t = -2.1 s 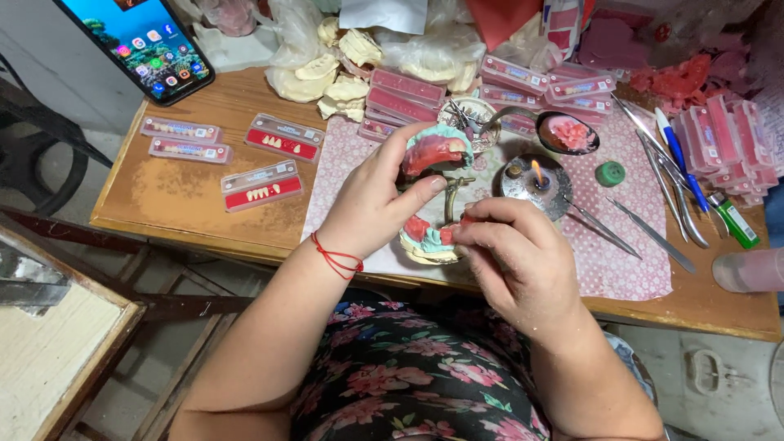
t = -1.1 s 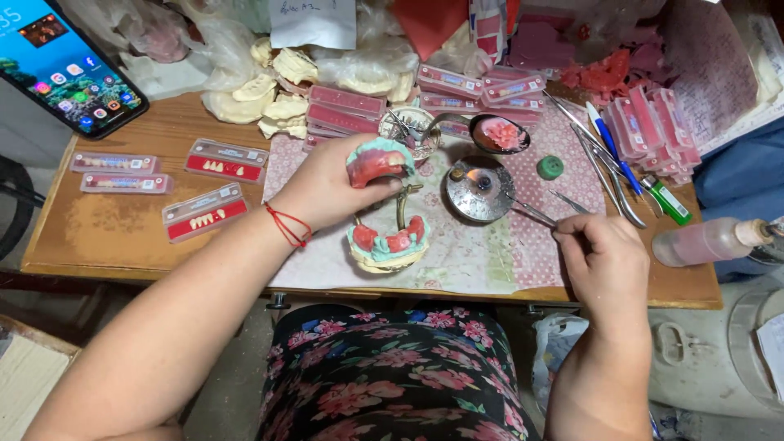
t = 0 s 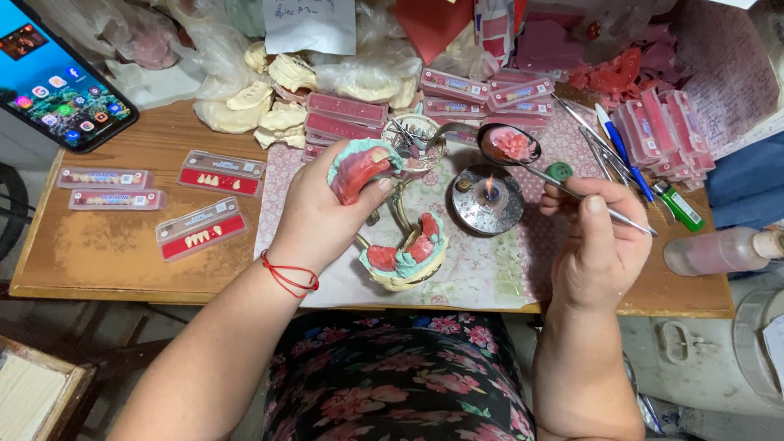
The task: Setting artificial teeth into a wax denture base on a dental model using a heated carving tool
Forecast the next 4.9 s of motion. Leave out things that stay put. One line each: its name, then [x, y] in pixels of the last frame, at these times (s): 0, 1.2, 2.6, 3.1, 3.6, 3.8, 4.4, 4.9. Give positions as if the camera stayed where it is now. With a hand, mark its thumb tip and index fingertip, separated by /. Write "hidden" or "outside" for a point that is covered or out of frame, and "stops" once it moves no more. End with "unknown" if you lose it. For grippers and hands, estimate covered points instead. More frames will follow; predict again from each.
metal wax carving tool: [581, 197] [565, 208] [509, 308] [556, 221] [561, 221] [565, 221] [500, 301] [500, 308]
right hand: [591, 198]/[575, 188] [578, 211]/[559, 206] [546, 321]/[533, 301] [572, 212]/[548, 208] [578, 212]/[553, 208] [585, 214]/[559, 210] [531, 317]/[509, 304] [523, 321]/[505, 307]

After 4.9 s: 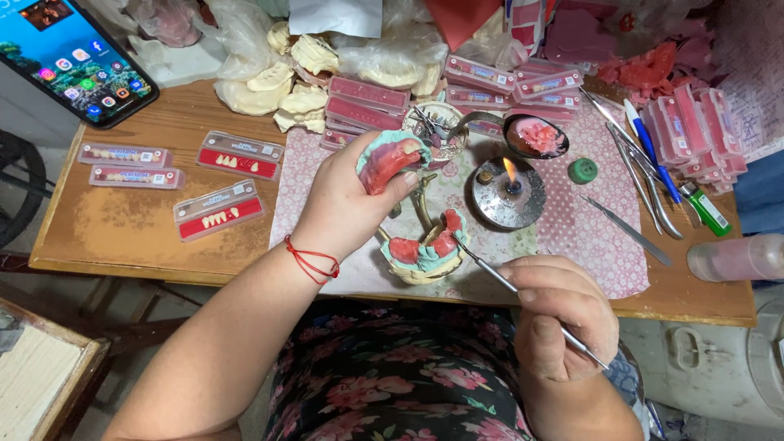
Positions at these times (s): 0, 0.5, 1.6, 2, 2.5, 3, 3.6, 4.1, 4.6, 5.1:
metal wax carving tool: [529, 300] [530, 313] [633, 202] [628, 217] [591, 239] stops
left hand: [415, 181]/[407, 146] [413, 181]/[407, 147] [414, 194]/[408, 159] [411, 199]/[410, 155] [415, 202]/[416, 158] [416, 203]/[417, 155] [426, 200]/[413, 150] [430, 200]/[417, 148] [427, 197]/[419, 158] [425, 200]/[413, 150]
right hand: [544, 317]/[523, 301] [544, 333]/[521, 315] [639, 204]/[618, 197] [597, 244]/[612, 206] [557, 245]/[556, 240] [541, 255]/[540, 250] [434, 248]/[434, 246] [429, 253]/[433, 254] [430, 250]/[430, 261] [440, 245]/[426, 239]

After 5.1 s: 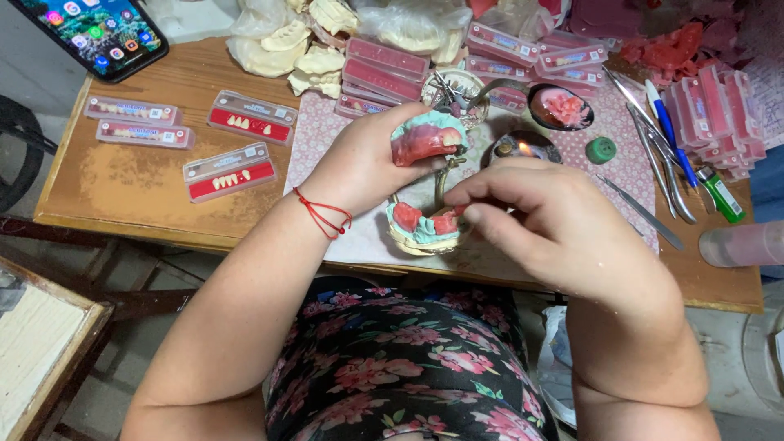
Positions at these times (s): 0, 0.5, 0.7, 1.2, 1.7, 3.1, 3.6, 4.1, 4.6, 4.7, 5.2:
metal wax carving tool: [619, 209] [619, 209] [619, 209] [590, 207] [609, 247] [537, 292] [596, 208] [651, 172] [677, 195] [651, 239] [533, 291]
left hand: [444, 170]/[434, 118] [376, 168]/[407, 98] [372, 188]/[377, 164] [458, 284]/[447, 204] [454, 271]/[453, 209] [454, 256]/[454, 204] [455, 256]/[456, 199] [451, 263]/[449, 202] [454, 263]/[451, 201] [453, 261]/[451, 206] [457, 255]/[464, 208]
right hand: [466, 209]/[449, 204] [507, 242]/[498, 231] [514, 238]/[514, 236] [611, 242]/[607, 235] [574, 249]/[575, 231] [494, 283]/[519, 292] [575, 201]/[579, 195] [643, 161]/[630, 156] [669, 181]/[647, 167] [635, 232]/[613, 187] [478, 279]/[508, 289]

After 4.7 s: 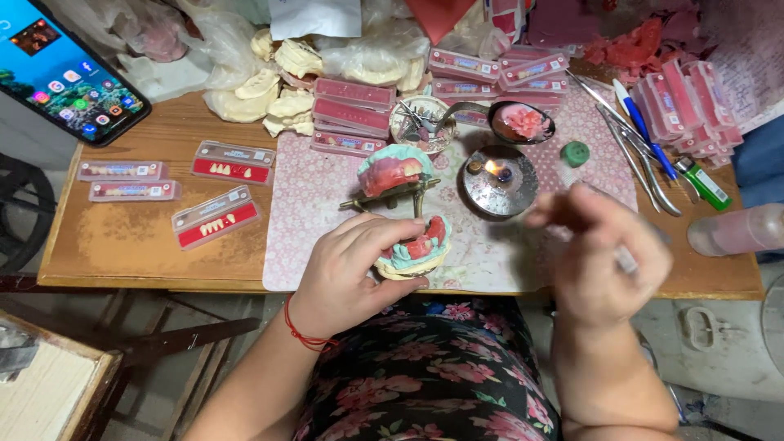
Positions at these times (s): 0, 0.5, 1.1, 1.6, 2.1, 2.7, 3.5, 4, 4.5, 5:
metal wax carving tool: [609, 243] [493, 307] [485, 304] [486, 304] [485, 303] [486, 303] [497, 300] [484, 304] [473, 306] [496, 301]
left hand: [428, 280]/[421, 226] [432, 274]/[430, 228] [431, 273]/[433, 234] [432, 274]/[433, 236] [433, 275]/[432, 237] [431, 274]/[432, 236] [429, 245]/[431, 239] [426, 240]/[430, 245] stops
right hand: [597, 236]/[577, 191] [455, 296]/[484, 303] [451, 290]/[477, 299] [451, 286]/[478, 298] [452, 286]/[480, 298] [453, 286]/[481, 298] [451, 311]/[456, 293] [430, 304]/[439, 292] [427, 305]/[431, 296] [447, 304]/[456, 296]

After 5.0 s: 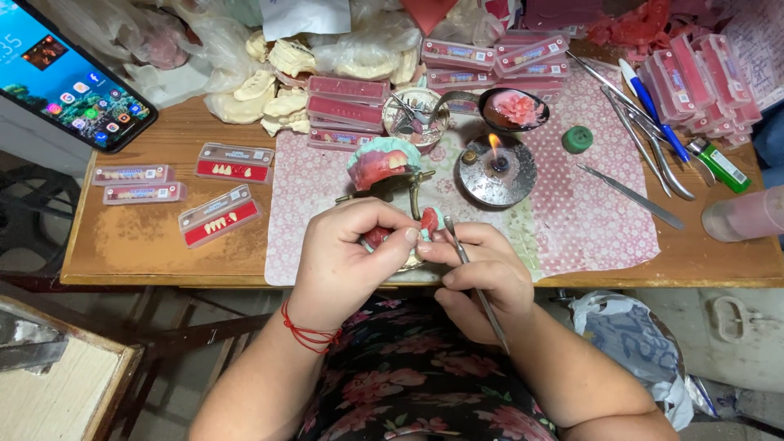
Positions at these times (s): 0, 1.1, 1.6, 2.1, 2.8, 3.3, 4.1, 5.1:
dental model on hinged articulator: [394, 198] [403, 223] [403, 223] [399, 224] [385, 210] [381, 203] [384, 199] [393, 201]
metal wax carving tool: [477, 285] [476, 250] [472, 254] [470, 252] [497, 246] [456, 226] [462, 223] [593, 205]
left hand: [410, 230]/[415, 234] [383, 219]/[402, 178] [383, 223]/[402, 184] [377, 216]/[398, 174] [331, 168]/[348, 131] [379, 253]/[364, 208] [418, 242]/[393, 189] [410, 220]/[408, 229]
right hand: [434, 291]/[443, 282] [414, 271]/[458, 239] [413, 273]/[453, 248] [407, 270]/[449, 246] [460, 232]/[454, 233] [399, 247]/[437, 227] [406, 238]/[442, 219] [566, 184]/[563, 178]

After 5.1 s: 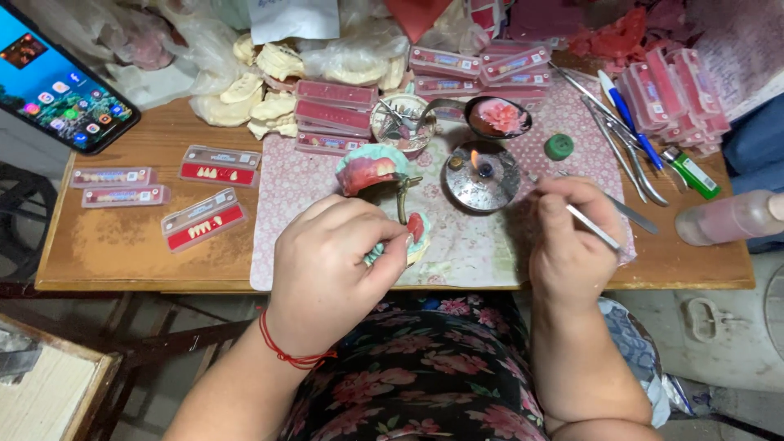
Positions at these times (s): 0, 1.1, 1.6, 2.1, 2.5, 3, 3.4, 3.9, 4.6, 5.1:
metal wax carving tool: [576, 214] [539, 252] [478, 293] [457, 292] [453, 293] [449, 298] [493, 262] [494, 264] [487, 260] [487, 260]
left hand: [400, 228]/[398, 238] [374, 222]/[375, 216] [376, 220]/[377, 215] [378, 221]/[378, 215] [376, 219]/[378, 217] [376, 222]/[377, 219] [403, 233]/[401, 237] [405, 233]/[404, 239] [395, 246]/[399, 231] [403, 244]/[403, 243]
right hand: [550, 193]/[548, 187] [529, 254]/[516, 246] [471, 292]/[461, 289] [454, 304]/[438, 295] [444, 306]/[433, 293] [439, 310]/[430, 299] [490, 279]/[475, 255] [485, 269]/[471, 248] [481, 272]/[466, 249] [481, 274]/[465, 253]

